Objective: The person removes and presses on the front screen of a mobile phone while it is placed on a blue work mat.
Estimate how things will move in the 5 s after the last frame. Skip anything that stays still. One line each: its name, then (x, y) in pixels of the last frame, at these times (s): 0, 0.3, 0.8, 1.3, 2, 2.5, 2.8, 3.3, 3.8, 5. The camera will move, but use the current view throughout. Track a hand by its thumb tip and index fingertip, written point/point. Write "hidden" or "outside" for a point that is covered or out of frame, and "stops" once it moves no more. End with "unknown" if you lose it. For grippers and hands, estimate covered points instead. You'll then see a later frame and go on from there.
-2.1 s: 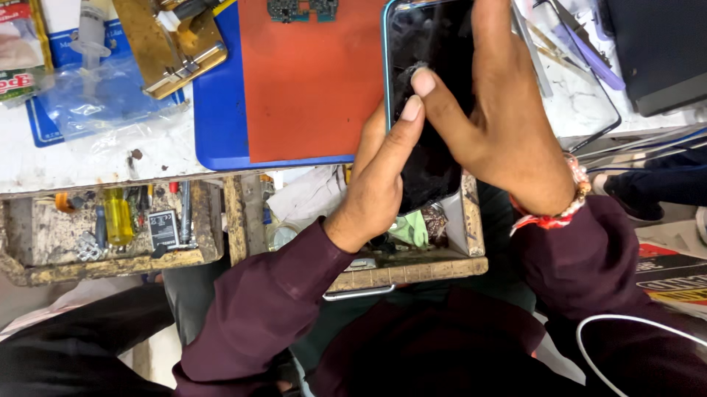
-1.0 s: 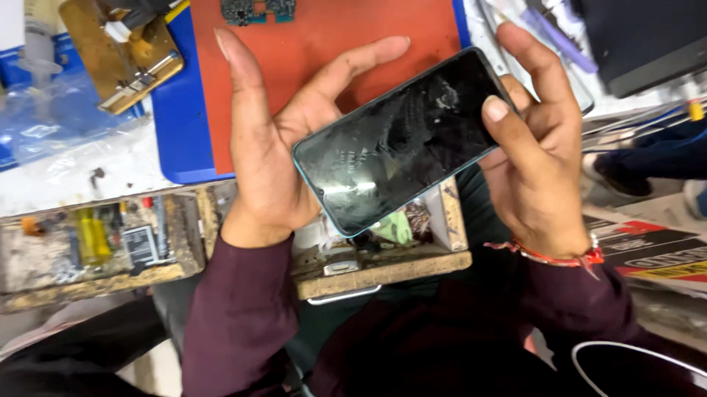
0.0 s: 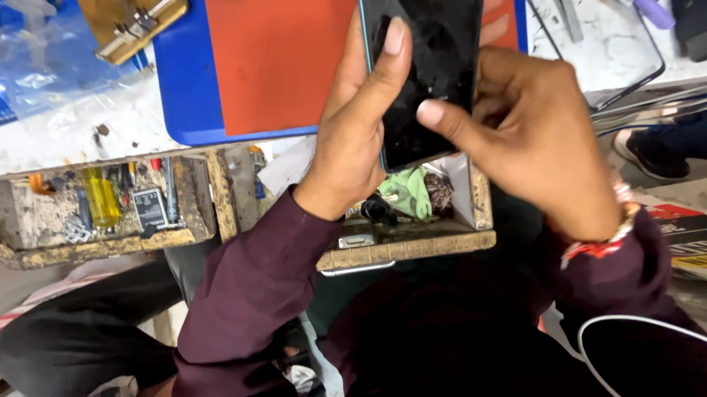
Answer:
black smartphone with blue frame: (428, 61) (422, 64) (416, 59) (415, 61) (417, 63) (416, 64) (417, 62) (417, 64) stops
left hand: (391, 34)/(430, 1) (376, 28)/outside (375, 30)/outside (370, 34)/(401, 6) (373, 32)/(400, 6) (370, 37)/(405, 13) (372, 33)/(400, 7) (376, 32)/(418, 29) (366, 29)/(406, 15) (367, 31)/(404, 4)
right hand: (427, 113)/(442, 92) (417, 120)/(466, 110) (418, 104)/(476, 99) (444, 93)/(489, 108) (435, 93)/(489, 106) (447, 84)/(487, 111) (437, 83)/(486, 103) (449, 76)/(485, 107) (436, 68)/(464, 103) (448, 88)/(479, 115)

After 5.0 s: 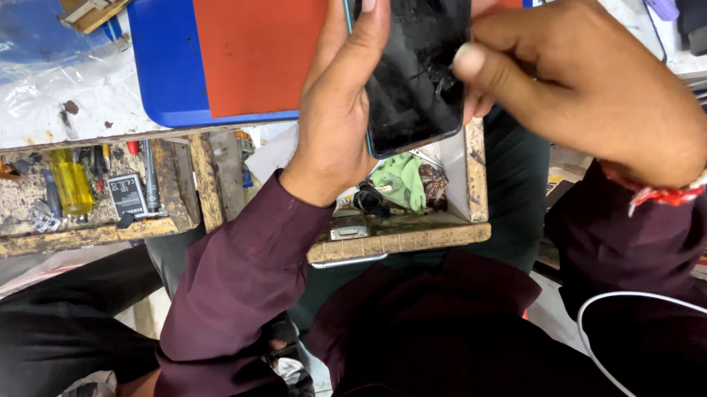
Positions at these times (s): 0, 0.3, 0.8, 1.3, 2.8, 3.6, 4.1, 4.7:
left hand: outside outside outside (359, 19)/outside (366, 1)/outside outside (361, 8)/outside outside
right hand: (454, 68)/(486, 98) (441, 72)/(486, 91) (445, 60)/(476, 96) (439, 86)/(483, 95) (443, 69)/(484, 96) (448, 51)/(474, 93) (433, 73)/(490, 94) (440, 84)/(463, 94)

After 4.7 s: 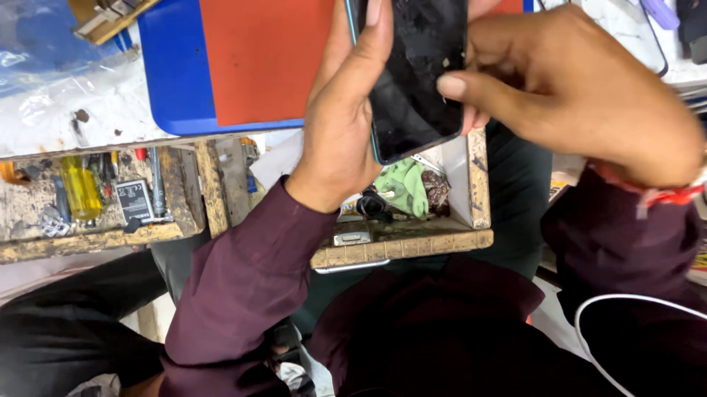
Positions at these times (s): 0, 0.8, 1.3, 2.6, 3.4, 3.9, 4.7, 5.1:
black smartphone with blue frame: (416, 50) (411, 49) (413, 49) (425, 18) (382, 31) (393, 38) stops
left hand: (370, 4)/outside outside (362, 2)/outside (459, 163)/(350, 15) (429, 130)/(345, 38) (421, 123)/(352, 40) (416, 127)/(366, 43) (416, 127)/(366, 44)
right hand: (444, 90)/(467, 99) (442, 82)/(471, 100) (449, 85)/(439, 86) (470, 26)/(471, 18) (430, 67)/(430, 37) (435, 109)/(417, 75) (440, 125)/(415, 98) (438, 118)/(417, 88)

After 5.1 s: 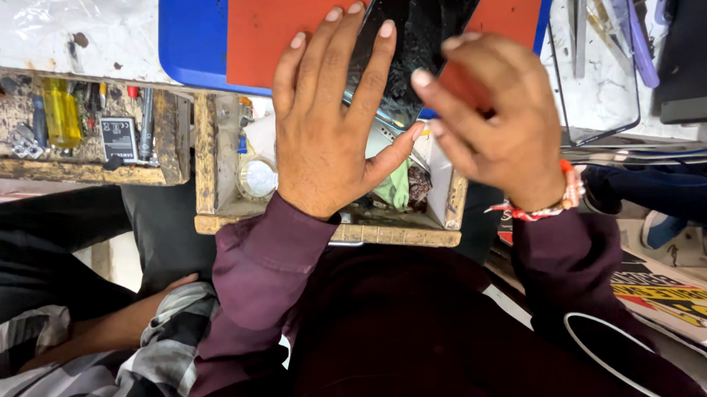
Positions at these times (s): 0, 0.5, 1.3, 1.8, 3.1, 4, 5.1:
right hand: (439, 119)/(426, 85) (456, 116)/(438, 76) (426, 133)/(421, 80) (466, 112)/(470, 53) (438, 152)/(415, 83) (423, 153)/(413, 76) (405, 144)/(412, 53)

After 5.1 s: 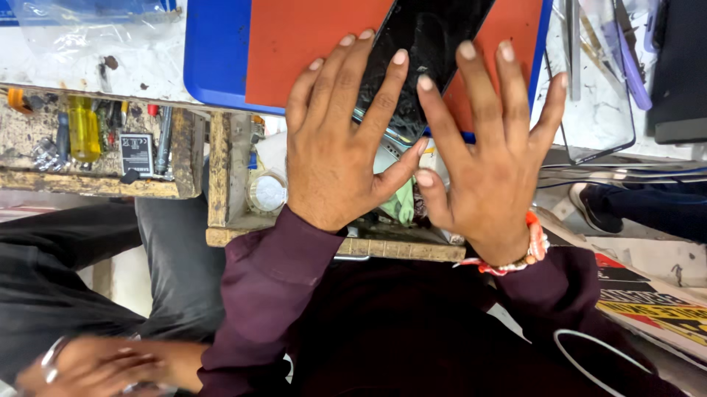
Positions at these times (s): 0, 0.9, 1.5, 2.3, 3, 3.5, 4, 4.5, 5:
left hand: (424, 136)/(404, 53) (422, 137)/(401, 52) (422, 140)/(403, 54) (421, 140)/(398, 52) (426, 147)/(405, 56) (424, 149)/(405, 57) (424, 150)/(389, 49) (423, 146)/(393, 54) (420, 147)/(390, 55)
right hand: (417, 157)/(420, 76) (429, 170)/(421, 91) (416, 153)/(421, 71) (437, 130)/(431, 47) (421, 154)/(421, 74) (418, 117)/(421, 46) (416, 81)/outside (413, 63)/outside (417, 65)/(452, 9)

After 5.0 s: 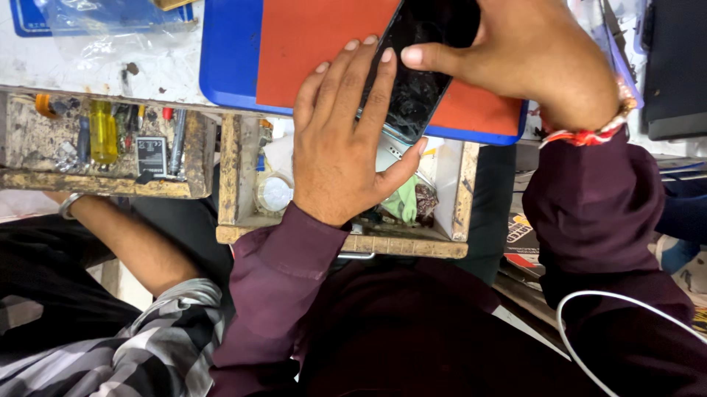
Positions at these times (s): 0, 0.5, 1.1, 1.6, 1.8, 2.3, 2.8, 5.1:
right hand: (413, 60)/(444, 9) (422, 48)/outside (423, 45)/(458, 3) unknown

